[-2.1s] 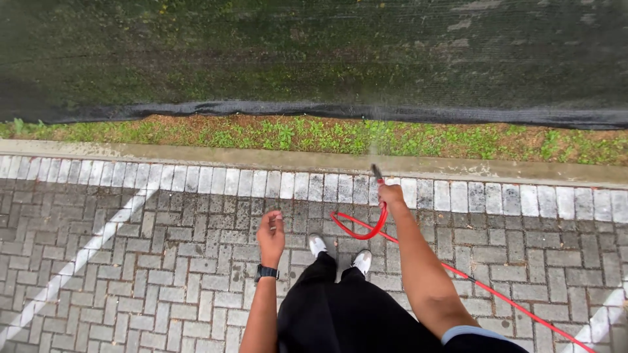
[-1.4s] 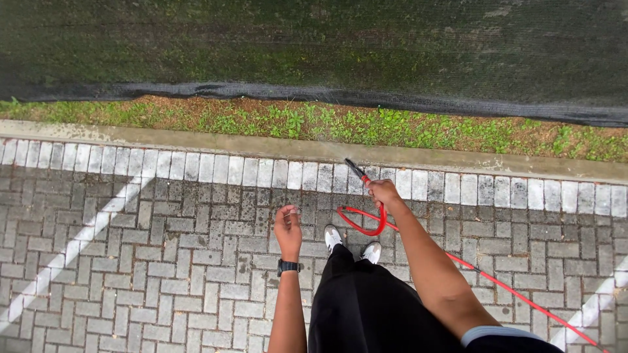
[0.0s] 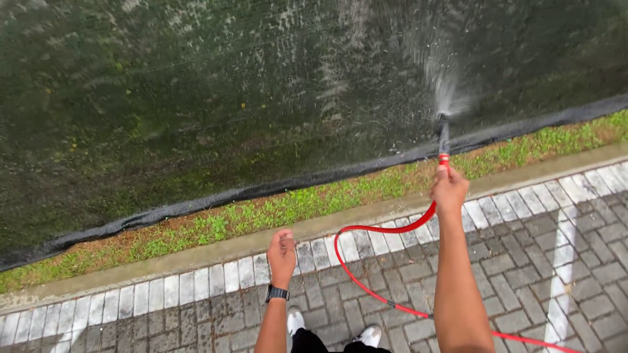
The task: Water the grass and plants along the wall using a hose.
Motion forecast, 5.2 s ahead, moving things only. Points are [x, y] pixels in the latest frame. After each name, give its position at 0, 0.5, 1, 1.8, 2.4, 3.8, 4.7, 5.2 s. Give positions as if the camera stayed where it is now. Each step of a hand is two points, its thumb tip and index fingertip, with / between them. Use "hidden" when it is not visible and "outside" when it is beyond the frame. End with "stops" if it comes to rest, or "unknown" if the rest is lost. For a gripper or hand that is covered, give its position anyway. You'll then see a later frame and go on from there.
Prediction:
red garden hose with black nozzle: [404, 228] [422, 209] [425, 218] [375, 222] [380, 221] [516, 184] outside outside
left hand: [290, 235]/[290, 231] [313, 198]/[314, 196] [338, 181]/[337, 179] [372, 240]/[370, 238] [369, 252]/[366, 249] [532, 177]/[524, 188] outside outside
right hand: [435, 165]/[429, 170] [433, 155]/[427, 157] [421, 179]/[420, 182] [415, 209]/[418, 211] [390, 208]/[390, 209] [501, 156]/[502, 161] [627, 131]/[611, 128] outside

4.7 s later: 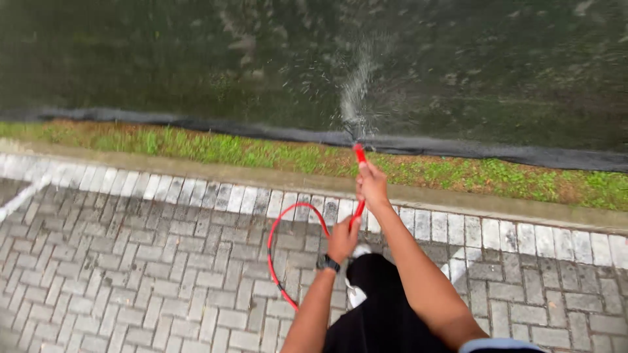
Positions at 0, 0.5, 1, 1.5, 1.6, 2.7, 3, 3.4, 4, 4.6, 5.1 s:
red garden hose with black nozzle: [356, 215] [454, 232] [583, 270] outside outside outside outside outside outside outside outside
left hand: [360, 219]/[357, 225] [453, 237]/[446, 243] [584, 265]/[569, 248] [611, 226]/[593, 208] [626, 218]/[608, 201] outside outside outside outside outside outside
right hand: [365, 162]/[362, 154] [479, 181]/[469, 178] outside/[619, 193] outside outside outside outside outside outside outside outside

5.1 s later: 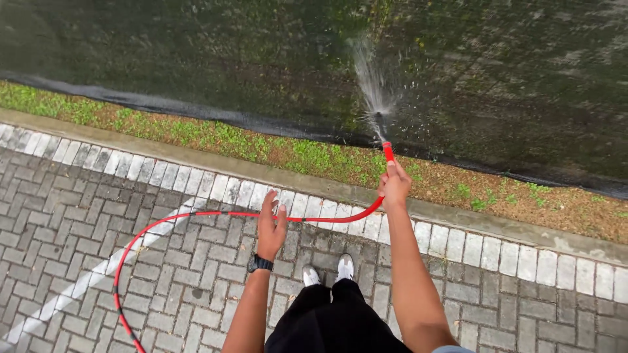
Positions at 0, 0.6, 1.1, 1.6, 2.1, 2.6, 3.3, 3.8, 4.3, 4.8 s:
red garden hose with black nozzle: [353, 218] [339, 176] [339, 145] [358, 88] [361, 91] [362, 108] [325, 187] [353, 214] [410, 221] [372, 203]
left hand: [282, 206]/[274, 191] [261, 174]/[255, 159] [289, 118]/[285, 103] [340, 66]/[334, 53] [340, 66]/[333, 55] [327, 85]/[320, 73] [236, 193]/[228, 187] [268, 193]/[261, 186] [342, 172]/[334, 163] [315, 214]/[301, 207]
right hand: [390, 161]/[388, 155] [392, 109]/[392, 103] [386, 65]/[386, 58] [396, 6]/[394, 2] [395, 13]/[395, 8] [394, 31]/[395, 24] [289, 139]/[289, 137] [352, 154]/[351, 155] [419, 170]/[416, 171] [339, 161]/[331, 154]

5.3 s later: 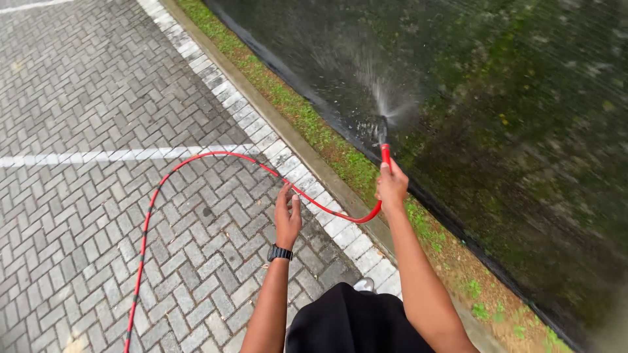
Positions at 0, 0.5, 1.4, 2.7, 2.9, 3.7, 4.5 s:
red garden hose with black nozzle: [359, 221] [434, 318] outside outside outside outside outside
left hand: [296, 195]/[290, 183] [375, 251]/[375, 235] outside outside outside outside outside
right hand: [382, 162]/[382, 153] [519, 298]/[518, 285] outside outside outside outside outside

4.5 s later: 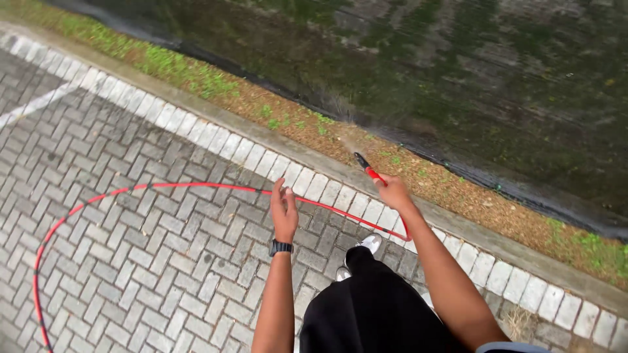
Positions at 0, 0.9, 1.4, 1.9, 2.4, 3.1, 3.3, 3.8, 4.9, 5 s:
red garden hose with black nozzle: [400, 236] [411, 304] outside outside outside outside outside outside outside outside
left hand: [290, 191]/[283, 179] [327, 246]/[311, 223] [436, 302]/[426, 274] outside outside/[582, 341] outside/[607, 350] outside outside outside outside
right hand: [375, 179]/[374, 175] [425, 241]/[422, 234] [556, 326]/[548, 320] outside outside/[602, 351] outside outside outside outside outside

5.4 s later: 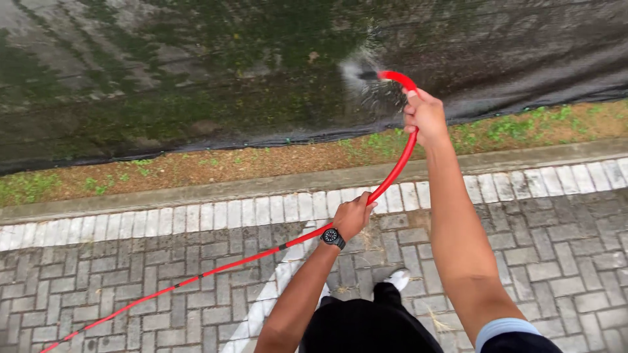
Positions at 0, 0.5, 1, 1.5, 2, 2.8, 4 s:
red garden hose with black nozzle: [391, 176] [481, 159] [499, 116] [488, 76] [521, 69] [517, 135] [553, 176]
left hand: [374, 202]/[368, 194] [452, 192]/[445, 183] [458, 152]/[450, 146] [449, 114]/[442, 109] [482, 104]/[471, 102] [459, 127]/[449, 125] [489, 144]/[478, 139]
right hand: [413, 89]/[407, 90] [527, 78]/[520, 69] [564, 38]/[542, 46] [552, 2]/[535, 3] outside [484, 86]/[472, 93] [560, 113]/[550, 118]

